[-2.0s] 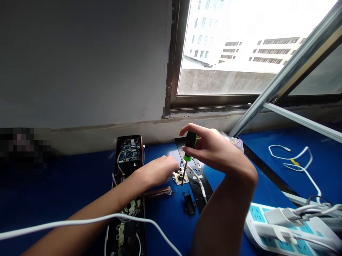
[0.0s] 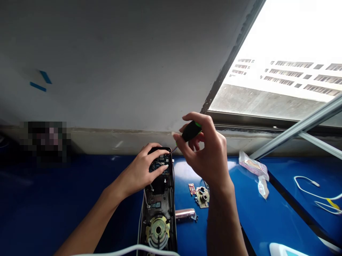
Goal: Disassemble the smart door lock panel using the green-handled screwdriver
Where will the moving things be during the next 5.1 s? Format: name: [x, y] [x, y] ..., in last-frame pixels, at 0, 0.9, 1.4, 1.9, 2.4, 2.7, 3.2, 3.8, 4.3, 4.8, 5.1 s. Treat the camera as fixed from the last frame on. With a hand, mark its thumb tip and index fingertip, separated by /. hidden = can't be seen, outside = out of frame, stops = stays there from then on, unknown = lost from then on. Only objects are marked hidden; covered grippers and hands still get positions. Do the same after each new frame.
green and black screwdriver: [185, 137] [185, 140] [182, 140] [186, 140] [188, 141] [189, 140] [191, 140] [221, 140] [233, 181] [229, 179] [214, 164]
left hand: [166, 165]/[170, 153] [166, 165]/[169, 153] [165, 165]/[169, 153] [165, 165]/[169, 153] [166, 165]/[170, 153] [166, 165]/[170, 153] [165, 165]/[170, 153] [172, 163]/[173, 163] [192, 189]/[195, 199] [199, 187]/[203, 192] [166, 161]/[169, 151]
right hand: [180, 135]/[182, 121] [181, 140]/[179, 127] [178, 141]/[177, 125] [184, 142]/[183, 115] [186, 140]/[182, 117] [186, 140]/[185, 115] [185, 141]/[184, 117] [216, 142]/[228, 115] [232, 178]/[220, 160] [229, 176]/[217, 159] [212, 165]/[209, 137]

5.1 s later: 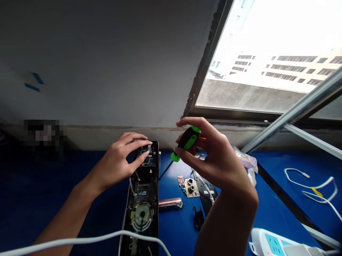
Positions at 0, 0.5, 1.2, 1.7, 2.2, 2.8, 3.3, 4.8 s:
green and black screwdriver: [181, 149] [132, 121] [125, 122] [135, 126] [133, 128] [132, 127] [130, 127] [179, 143]
left hand: [148, 152]/[152, 143] [134, 156]/[140, 144] [138, 157]/[144, 145] [138, 158]/[142, 141] [138, 158]/[143, 141] [138, 159]/[143, 141] [137, 159]/[142, 142] [147, 162]/[150, 160]
right hand: [180, 150]/[176, 126] [137, 125]/[133, 101] [125, 125]/[121, 107] [138, 129]/[131, 118] [139, 130]/[130, 112] [139, 130]/[126, 110] [139, 131]/[123, 110] [181, 143]/[173, 124]

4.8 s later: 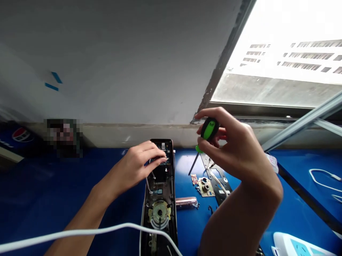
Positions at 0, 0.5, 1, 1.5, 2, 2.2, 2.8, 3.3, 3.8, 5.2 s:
green and black screwdriver: [203, 142] [238, 172] [241, 171] [211, 156] [192, 184] [187, 200] [183, 205] stops
open black smart lock panel with copper handle: [160, 209] [160, 209] [160, 209] [160, 209] [160, 211] [160, 213] [160, 213] [160, 212] [160, 215] [156, 194]
left hand: [163, 160]/[167, 159] [194, 179]/[196, 188] [201, 179]/[202, 186] [177, 167]/[181, 163] [171, 170]/[176, 166] [171, 172]/[177, 168] [160, 161]/[164, 156] [155, 170]/[146, 171] [152, 176]/[149, 164] [148, 152]/[150, 151]
right hand: [202, 142]/[194, 121] [231, 167]/[225, 153] [232, 165]/[225, 152] [205, 153]/[208, 149] [191, 182]/[194, 178] [186, 205]/[183, 192] [182, 181]/[185, 178] [179, 161]/[181, 161] [175, 191]/[182, 183] [174, 185]/[177, 183]

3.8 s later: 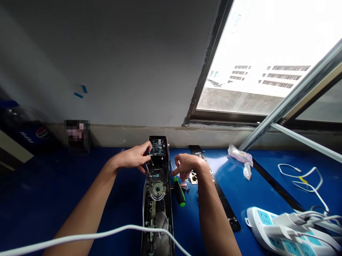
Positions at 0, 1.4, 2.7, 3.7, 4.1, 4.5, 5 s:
open black smart lock panel with copper handle: [158, 191] [154, 178] [159, 182] stops
left hand: [152, 160]/[150, 153] [149, 146]/[150, 145] [152, 168]/[150, 172] [154, 172]/[151, 178] stops
right hand: [169, 177]/[175, 171] [169, 175]/[171, 175] [170, 165]/[177, 173] stops

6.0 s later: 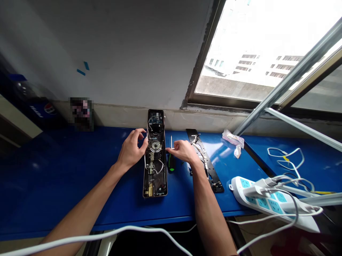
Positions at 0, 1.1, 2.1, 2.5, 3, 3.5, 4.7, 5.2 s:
green and black screwdriver: [172, 155] [179, 133] [191, 139] [193, 139] [192, 139] [187, 127] [184, 130] [184, 129]
open black smart lock panel with copper handle: [156, 151] [151, 157] [151, 167] [154, 173] [154, 174] [155, 170] stops
left hand: [148, 139]/[146, 133] [147, 136]/[141, 126] [147, 142]/[147, 141] [148, 146]/[149, 146] [149, 148]/[149, 144] [175, 145]/[177, 145] [171, 152]/[173, 148] [175, 149]/[175, 148]
right hand: [168, 150]/[177, 153] [178, 134]/[182, 133] [192, 128]/[201, 127] [192, 128]/[201, 127] [190, 129]/[199, 128] [182, 118]/[185, 114] [179, 123]/[182, 120] [180, 121]/[182, 119]

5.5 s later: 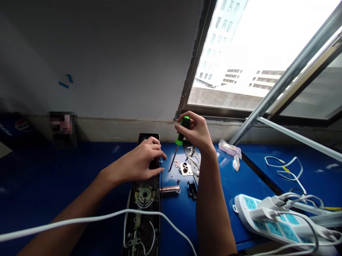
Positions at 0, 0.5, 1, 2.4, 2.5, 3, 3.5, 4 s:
green and black screwdriver: [180, 139] [178, 144] [183, 138] [176, 123] [174, 123] [174, 118] stops
open black smart lock panel with copper handle: [145, 196] [146, 196] [146, 197] [142, 191] [142, 192] [144, 184] [145, 179] [143, 181]
left hand: [163, 170]/[166, 163] [167, 169]/[168, 165] [165, 170]/[167, 163] [153, 153]/[152, 154] [152, 153]/[149, 153] [150, 149]/[147, 151] [148, 145]/[146, 147] [147, 146]/[146, 149]
right hand: [176, 126]/[178, 123] [174, 137]/[175, 134] [181, 126]/[181, 123] [177, 104]/[182, 104] [175, 104]/[181, 104] [178, 103]/[183, 102] [176, 105]/[180, 105] [175, 103]/[180, 103]

